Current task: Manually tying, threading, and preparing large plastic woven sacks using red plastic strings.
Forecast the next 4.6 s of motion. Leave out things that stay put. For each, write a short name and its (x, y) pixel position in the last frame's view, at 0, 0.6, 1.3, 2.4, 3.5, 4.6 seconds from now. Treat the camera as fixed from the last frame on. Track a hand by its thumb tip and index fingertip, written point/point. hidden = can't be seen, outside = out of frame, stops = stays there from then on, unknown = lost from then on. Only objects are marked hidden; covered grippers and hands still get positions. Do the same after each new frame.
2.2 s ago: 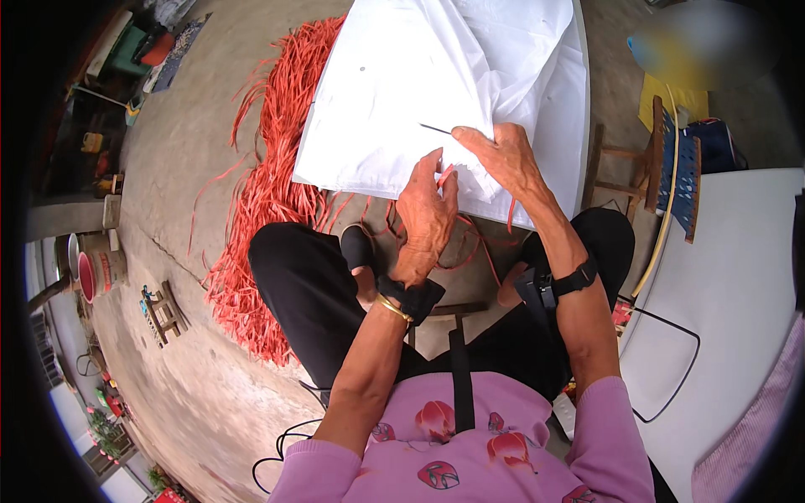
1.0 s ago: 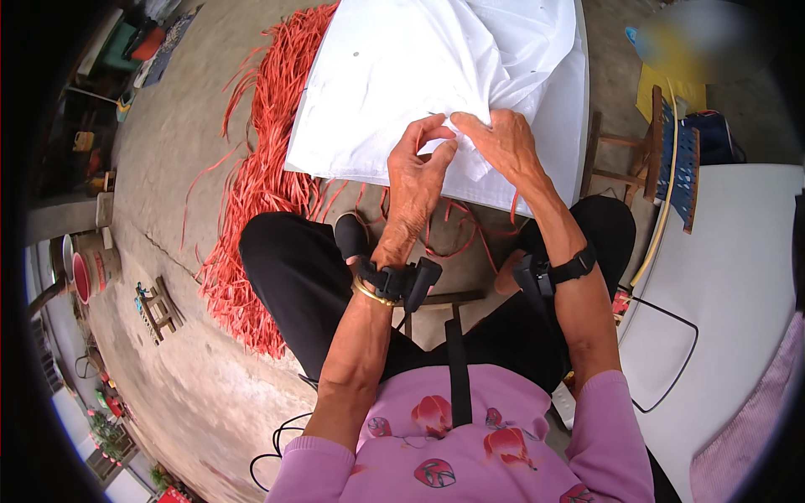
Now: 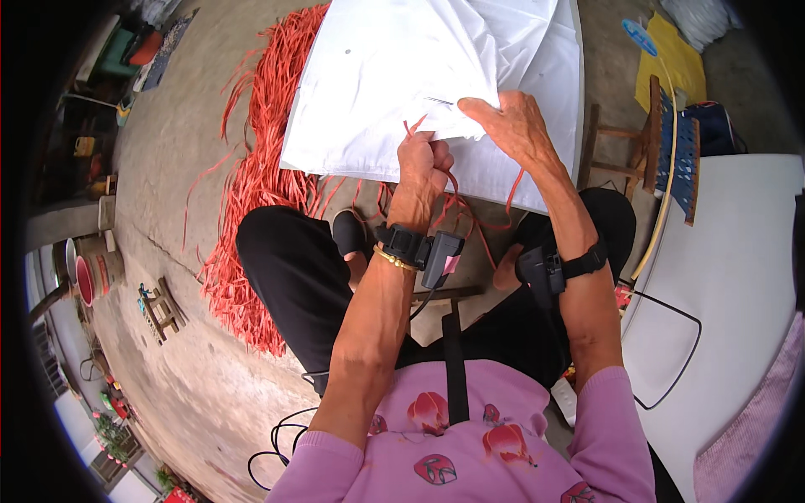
white woven sack: (409, 69) (405, 31) (418, 47) (407, 52) outside outside
long metal needle: (448, 103) hidden hidden hidden (474, 129) hidden
red plastic string: (512, 199) (505, 203) (528, 168) (563, 63) (477, 121) (509, 202)
red plastic string: (453, 195) hidden hidden hidden (441, 164) (401, 144)
left hand: (427, 130)/(428, 127) (450, 119)/(450, 94) (510, 94)/(505, 92) (472, 45)/(477, 49) (432, 76)/(429, 84) (348, 57)/(347, 63)
right hand: (466, 108)/(499, 130) (463, 119)/(486, 124) (536, 62)/(531, 54) (513, 88)/(505, 82) (476, 140)/(473, 157) (624, 355)/(615, 369)

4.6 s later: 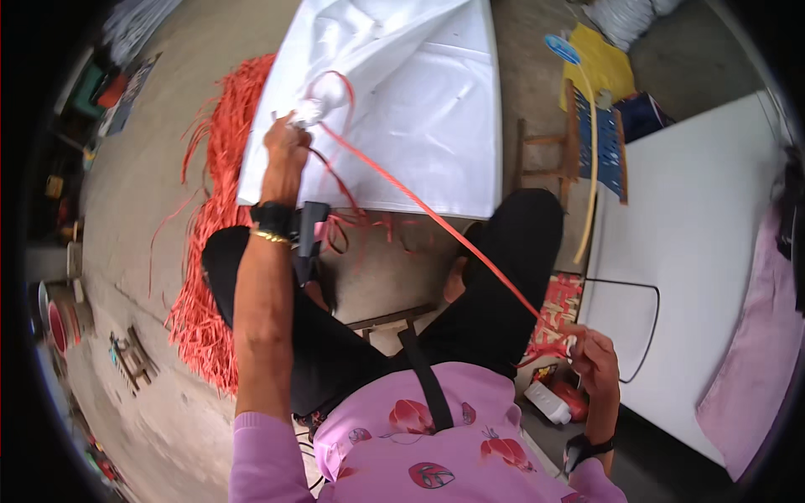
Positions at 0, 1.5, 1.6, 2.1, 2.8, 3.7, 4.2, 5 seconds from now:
white woven sack: (365, 38) outside outside outside hidden hidden hidden hidden
long metal needle: hidden hidden hidden (498, 13) (618, 196) (437, 220) (439, 177) hidden
red plastic string: (421, 204) outside outside outside hidden hidden hidden hidden
red plastic string: hidden hidden hidden hidden hidden (404, 224) (383, 197) (385, 214)
red plastic string: (337, 182) (324, 198) (326, 196) (339, 198) (354, 187) (340, 208) (373, 248) (377, 251)
long thin bamboo stick: (594, 157) outside outside outside (585, 140) (572, 146) stops
left hand: (289, 109)/(288, 114) (327, 105)/(329, 106) (330, 104)/(333, 106) (346, 129)/(350, 129) (333, 103)/(345, 103) (350, 123)/(361, 141) (391, 150)/(396, 154) (408, 167)/(408, 176)
right hand: (576, 331)/(570, 346) (482, 30)/(487, 42) (485, 31)/(490, 43) (480, 11)/(479, 21) (601, 195)/(603, 198) (429, 181)/(422, 197) (441, 162)/(418, 178) (428, 164)/(422, 166)

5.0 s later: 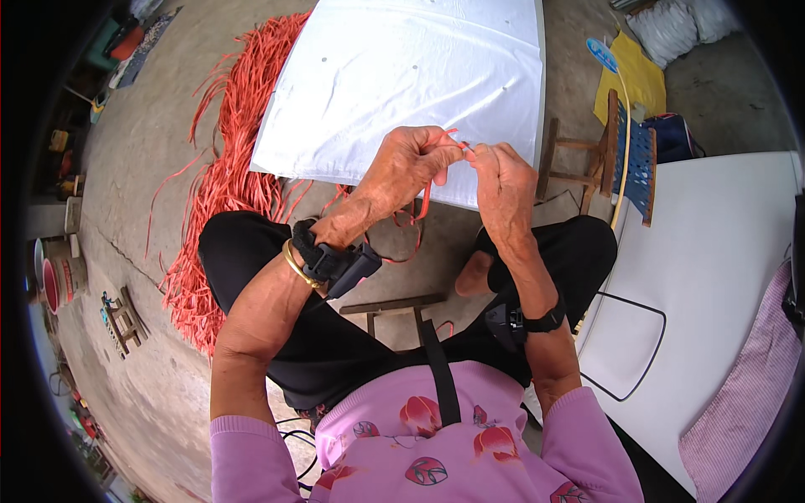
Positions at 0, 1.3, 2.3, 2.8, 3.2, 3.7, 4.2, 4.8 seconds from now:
white woven sack: (415, 69) (415, 69) (415, 69) (415, 69) (415, 69) (418, 90) (417, 94) (436, 72)
long metal needle: hidden (521, 157) (480, 179) (485, 180) (494, 175) (490, 184) (496, 179) (491, 160)
red plastic string: (426, 199) (450, 206) (479, 240) (474, 243) (479, 241) (478, 243) (476, 236) (472, 224)
red plastic string: (413, 239) (419, 237) (428, 244) (426, 246) (426, 246) (426, 242) (426, 243) (445, 246)
left hand: (461, 152)/(459, 162) (450, 139)/(454, 147) (453, 199)/(452, 185) (469, 195)/(466, 182) (471, 196)/(468, 189) (469, 194)/(467, 190) (467, 190)/(468, 188) (479, 189)/(477, 181)
right hand: (483, 153)/(475, 153) (532, 148)/(497, 144) (490, 187)/(497, 197) (494, 182)/(498, 196) (502, 184)/(506, 193) (502, 202)/(505, 200) (501, 195)/(508, 197) (500, 181)/(508, 182)

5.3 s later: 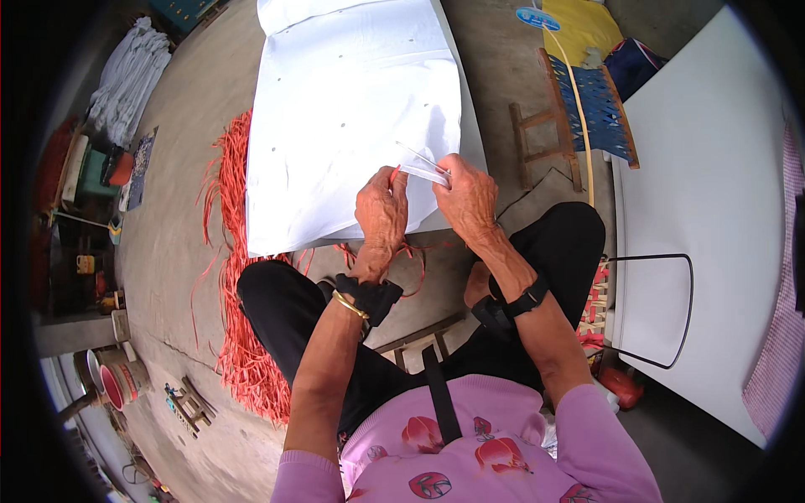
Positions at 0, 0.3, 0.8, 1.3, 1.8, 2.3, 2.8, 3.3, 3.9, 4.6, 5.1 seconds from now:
white woven sack: (355, 113) (345, 121) (331, 126) (336, 128) (326, 133) (327, 132) (337, 118) (339, 122) (345, 116) stops
long metal needle: (423, 158) (396, 158) (400, 177) (393, 177) (386, 193) (380, 179) (358, 169) (362, 186) (353, 179) (354, 174) (340, 166)
red plastic string: (452, 240) (459, 238) (471, 235) (456, 240) (459, 228) (440, 228) (415, 233) (435, 228) (430, 228) (428, 224) (410, 227)
red plastic string: (419, 267) (416, 266) (412, 270) (348, 265) (401, 271) (397, 274) (391, 268) (385, 280) (381, 284) (383, 281) (394, 273)
left hand: (403, 171)/(398, 178) (383, 171)/(396, 186) (376, 192)/(368, 197) (413, 199)/(403, 194) (360, 202)/(357, 198) (340, 207)/(333, 203) (363, 190)/(351, 177) (327, 190)/(322, 190) (320, 195)/(310, 191) (336, 198)/(312, 182) (351, 185)/(347, 182)
right hand: (441, 177)/(446, 169) (422, 180)/(423, 170) (419, 178)/(441, 186) (409, 169)/(434, 191) (397, 184)/(432, 190) (394, 176)/(437, 184) (370, 163)/(406, 186) (375, 185)/(407, 180) (366, 179)/(395, 174) (367, 174)/(403, 175) (354, 172)/(386, 181)

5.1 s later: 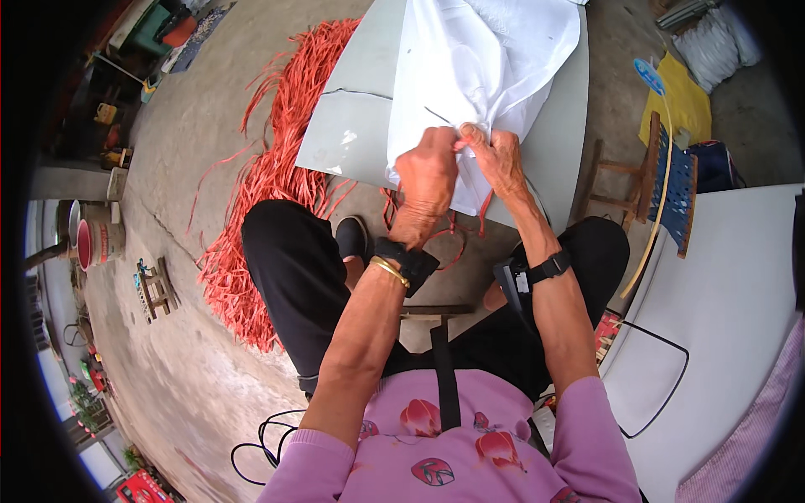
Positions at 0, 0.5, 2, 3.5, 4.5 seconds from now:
red plastic string: (453, 249) (447, 256) (436, 254) (454, 256) (456, 244)
left hand: (449, 142)/(448, 138) (402, 124)/(401, 122) (381, 135)/(375, 132) (447, 157)/(435, 146) (429, 150)/(428, 144)
right hand: (457, 132)/(479, 156) (458, 131)/(497, 151) (447, 145)/(486, 156) (450, 124)/(481, 148) (462, 130)/(493, 149)

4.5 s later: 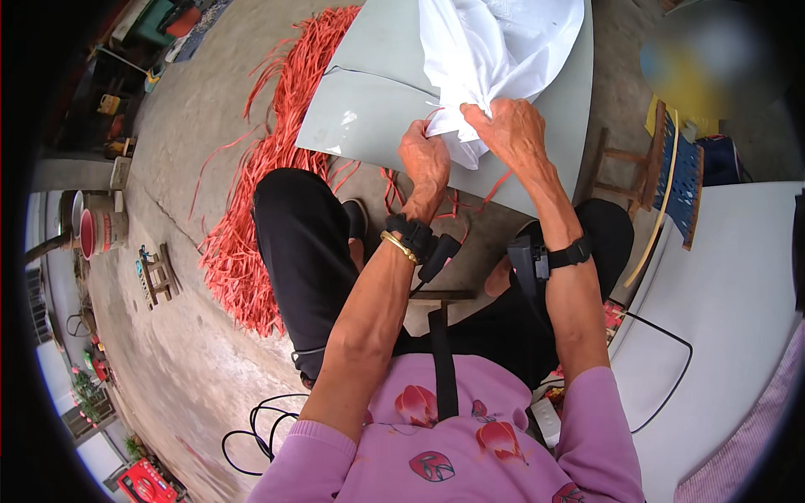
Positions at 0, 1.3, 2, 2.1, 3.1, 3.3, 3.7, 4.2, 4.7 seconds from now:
white woven sack: (493, 53) (491, 48) (495, 56) (489, 57) (498, 24) (494, 15) (484, 8) (457, 3) (466, 14)
long metal needle: (440, 107) hidden (446, 102) (455, 111) (522, 124) hidden hidden hidden hidden
red plastic string: (496, 189) (499, 186) (494, 191) (511, 188) (518, 91) (483, 120) (479, 128) (471, 108) (489, 209)
red plastic string: (459, 226) (456, 230) (467, 201) (462, 227) (439, 226) (436, 222) (439, 178) (416, 208) (424, 206)
left hand: (433, 130)/(433, 124) (455, 102)/(455, 99) (463, 134)/(463, 131) (442, 134)/(440, 130) (468, 87)/(464, 84) (473, 84)/(473, 81) (458, 63)/(464, 81) (417, 51)/(425, 55) (411, 63)/(417, 68)
right hand: (466, 109)/(497, 129) (464, 124)/(490, 125) (472, 110)/(494, 128) (481, 114)/(513, 131) (543, 80)/(527, 90) (471, 108)/(467, 119) (480, 133)/(482, 141) (542, 146)/(521, 154) (557, 357)/(560, 372)

